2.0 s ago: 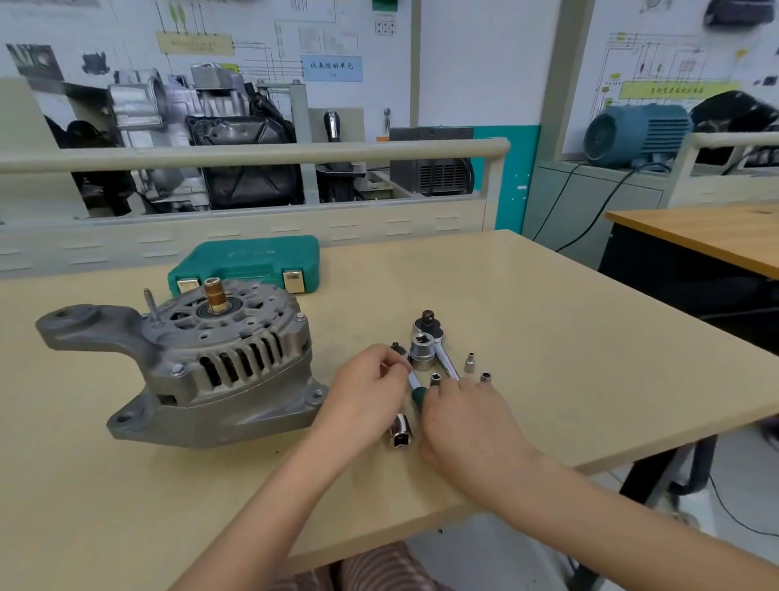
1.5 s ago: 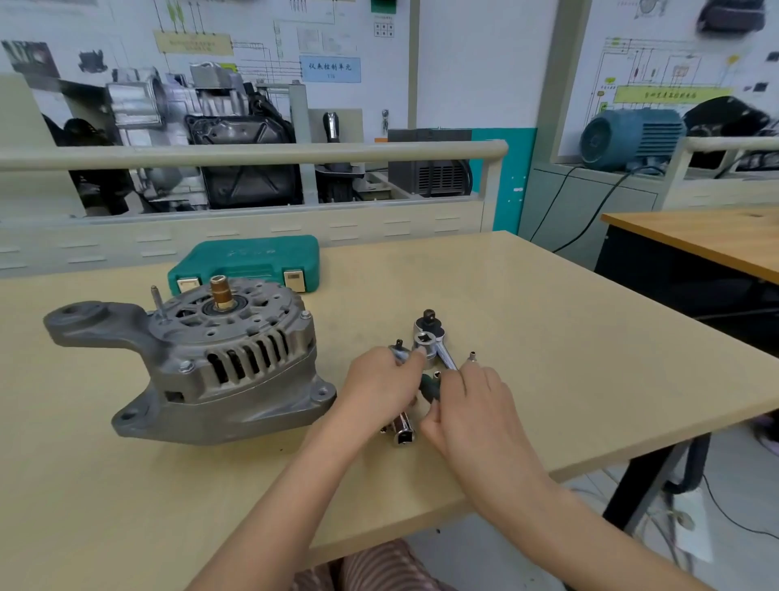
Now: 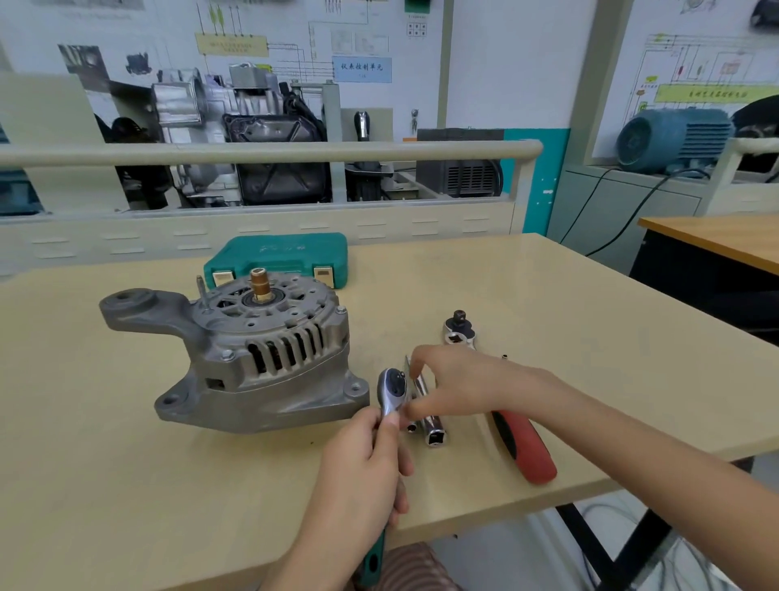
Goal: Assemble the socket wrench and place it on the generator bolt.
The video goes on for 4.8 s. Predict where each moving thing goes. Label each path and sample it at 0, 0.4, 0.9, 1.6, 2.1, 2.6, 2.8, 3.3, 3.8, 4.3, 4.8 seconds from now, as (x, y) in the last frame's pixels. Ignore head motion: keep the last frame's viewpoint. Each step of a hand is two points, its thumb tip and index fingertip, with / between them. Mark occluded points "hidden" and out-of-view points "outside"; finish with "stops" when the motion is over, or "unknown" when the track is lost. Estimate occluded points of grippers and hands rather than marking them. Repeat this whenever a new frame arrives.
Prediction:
green-handled ratchet wrench: (381, 481) (375, 488) (375, 488) (294, 475) (199, 458) (150, 499) (145, 509) (147, 514) (153, 514) (160, 509) (146, 507)
short chrome extension bar: (410, 412) (413, 379) (418, 350) (365, 360) (266, 351) (195, 356) (202, 367) (217, 368) (219, 375) (221, 370) (210, 370)
small chrome socket: hidden hidden hidden hidden hidden hidden (274, 359) (288, 362) (292, 361) (272, 357) (265, 358)
left hand: (389, 410)/(408, 429) (384, 418)/(401, 440) (399, 412)/(419, 400) (316, 392)/(316, 345) (233, 392)/(231, 325) (174, 322)/(176, 360) (181, 330)/(158, 382) (204, 323)/(175, 386) (210, 328)/(181, 393) (210, 333)/(192, 384) (189, 330)/(175, 382)
right hand: (392, 409)/(407, 375) (401, 411)/(422, 395) (412, 361)/(432, 379) (344, 351)/(356, 360) (263, 340)/(273, 353) (240, 362)/(211, 352) (271, 363)/(231, 338) (295, 341)/(239, 341) (295, 350)/(249, 332) (280, 335)/(231, 341) (275, 332)/(222, 339)

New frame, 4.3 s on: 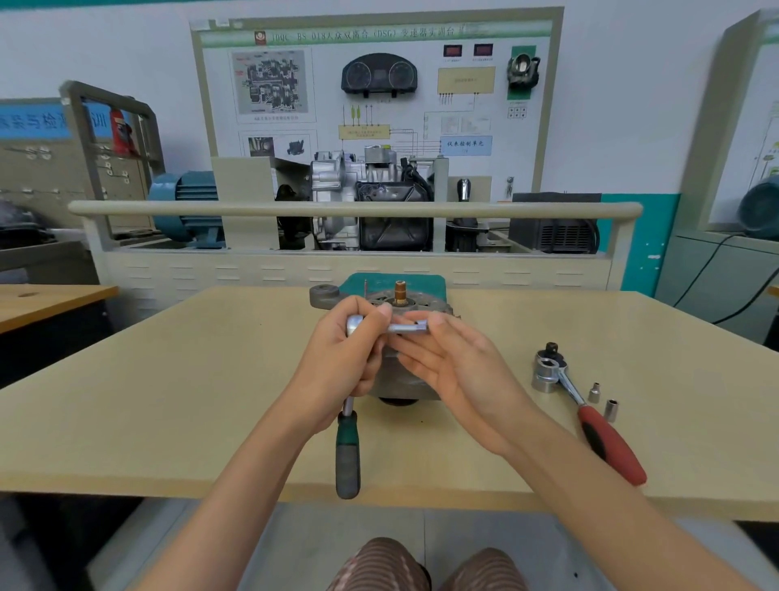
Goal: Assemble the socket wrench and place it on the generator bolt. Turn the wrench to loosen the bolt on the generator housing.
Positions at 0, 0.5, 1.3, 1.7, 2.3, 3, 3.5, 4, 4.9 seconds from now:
green-handled ratchet wrench: (348, 409) (339, 408) (342, 402) (413, 371) (470, 258) (438, 254) (455, 258) (397, 249) (455, 262)
short chrome extension bar: (396, 327) (390, 325) (398, 320) (396, 306) (393, 286) (382, 299) (382, 306) (381, 303) hidden
small chrome socket: (425, 325) (423, 323) (433, 321) (413, 318) (385, 315) (381, 327) (381, 328) (380, 327) hidden
left hand: (388, 305)/(379, 332) (377, 302)/(368, 331) (390, 296)/(380, 320) (405, 271)/(423, 281) (397, 278)/(407, 286) (382, 313)/(383, 322) (384, 314)/(385, 327) (387, 309)/(392, 322) (364, 318)/(362, 328)
right hand: (427, 315)/(395, 315) (426, 311)/(393, 312) (421, 310)/(396, 312) (379, 303)/(369, 329) (385, 243)/(416, 262) (359, 255)/(377, 273) (362, 242)/(379, 254) (360, 234)/(364, 259) (376, 268)/(383, 261)

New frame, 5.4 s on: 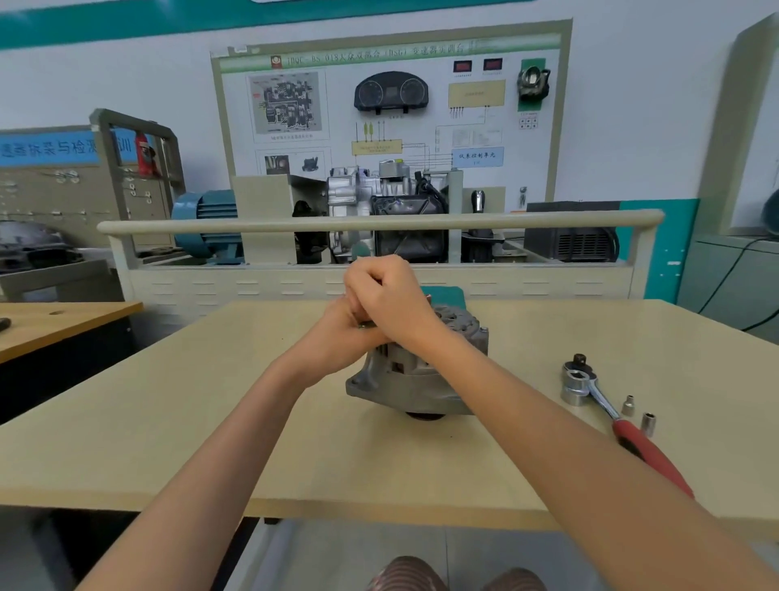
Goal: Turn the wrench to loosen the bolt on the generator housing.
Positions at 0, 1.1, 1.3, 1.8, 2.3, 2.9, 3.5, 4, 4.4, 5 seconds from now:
green-handled ratchet wrench: (371, 263) (444, 263) (417, 263) (489, 282) (428, 258) (429, 266) (472, 265) (446, 257) (452, 263) (486, 274)
left hand: (395, 329)/(410, 307) (412, 322)/(415, 323) (415, 322)/(409, 325) (425, 324)/(409, 324) (408, 332)/(411, 322) (410, 333)/(414, 328) (427, 330)/(410, 322) (415, 324)/(412, 311) (414, 326)/(409, 318) (419, 327)/(409, 324)
right hand: (349, 277)/(362, 308) (379, 269)/(402, 290) (382, 262)/(401, 292) (391, 261)/(400, 276) (371, 280)/(395, 297) (380, 277)/(402, 291) (376, 264)/(391, 279) (364, 269)/(384, 286) (367, 261)/(394, 296) (390, 261)/(403, 288)

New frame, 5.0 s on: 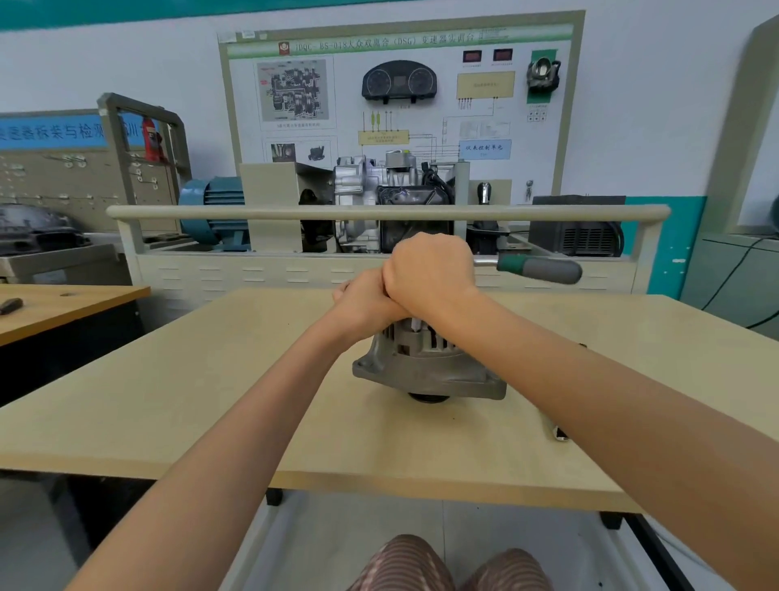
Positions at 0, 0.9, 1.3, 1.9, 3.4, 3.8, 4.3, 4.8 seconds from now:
green-handled ratchet wrench: (492, 261) (461, 248) (472, 246) (445, 255) (490, 257) (442, 245) (476, 247) (493, 258)
left hand: (425, 310)/(415, 308) (427, 316)/(423, 302) (433, 310)/(424, 293) (426, 314)/(417, 313) (429, 305)/(423, 289) (420, 312)/(423, 311) (424, 300)/(428, 286) (432, 308)/(428, 290)
right hand: (398, 247)/(411, 273) (378, 250)/(402, 280) (374, 245)/(401, 270) (387, 235)/(416, 272) (360, 242)/(411, 268) (372, 230)/(403, 275) (345, 238)/(396, 273) (360, 239)/(413, 272)

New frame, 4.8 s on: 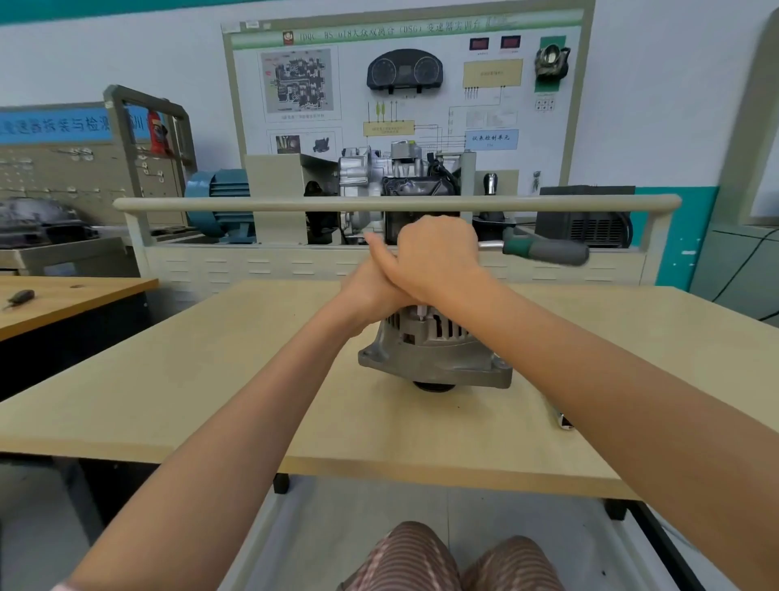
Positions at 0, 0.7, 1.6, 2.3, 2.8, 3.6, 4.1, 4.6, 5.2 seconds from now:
green-handled ratchet wrench: (499, 246) (492, 238) (497, 242) (494, 243) (494, 237) (493, 251) (460, 239) (458, 235) (496, 240)
left hand: (438, 297)/(434, 279) (432, 298)/(412, 300) (431, 301)/(427, 297) (423, 302)/(420, 295) (429, 301)/(423, 291) (422, 299)/(416, 297) (426, 299)/(426, 295) (425, 294)/(429, 291) (434, 299)/(416, 299)
right hand: (366, 228)/(418, 261) (399, 227)/(424, 248) (409, 224)/(423, 242) (407, 231)/(414, 248) (402, 235)/(416, 253) (414, 235)/(420, 253) (394, 231)/(416, 252) (386, 239)/(412, 254) (400, 231)/(415, 246)

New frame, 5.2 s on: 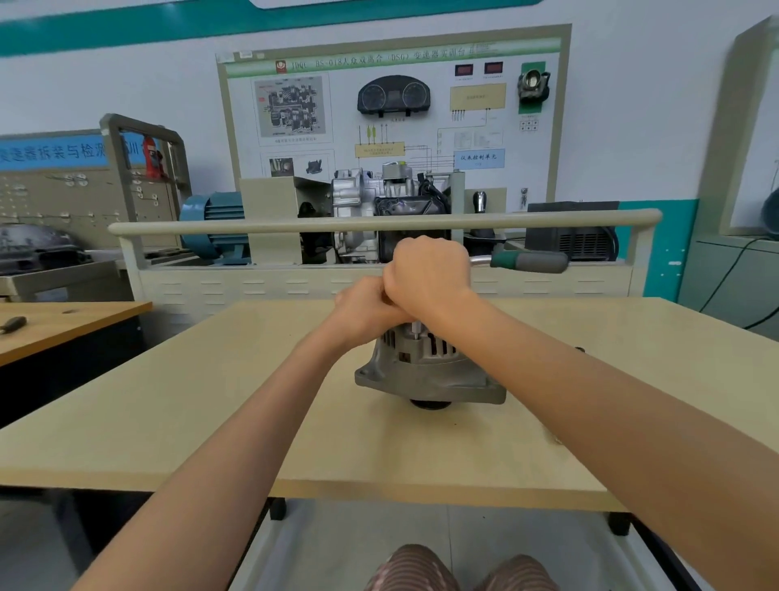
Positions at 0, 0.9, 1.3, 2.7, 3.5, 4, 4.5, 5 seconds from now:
green-handled ratchet wrench: (486, 260) (475, 254) (464, 253) (465, 253) (482, 257) (437, 258) (477, 256) (426, 251)
left hand: (428, 317)/(410, 318) (412, 316)/(411, 317) (418, 317)/(418, 317) (424, 316)/(424, 316) (419, 319)/(417, 319) (426, 319)/(423, 324) (425, 317)/(418, 303) (421, 319)/(420, 305)
right hand: (394, 252)/(408, 267) (378, 250)/(403, 274) (390, 253)/(403, 270) (391, 260)/(406, 270) (418, 261)/(411, 269) (388, 252)/(412, 267) (393, 252)/(402, 266) (372, 242)/(396, 280)

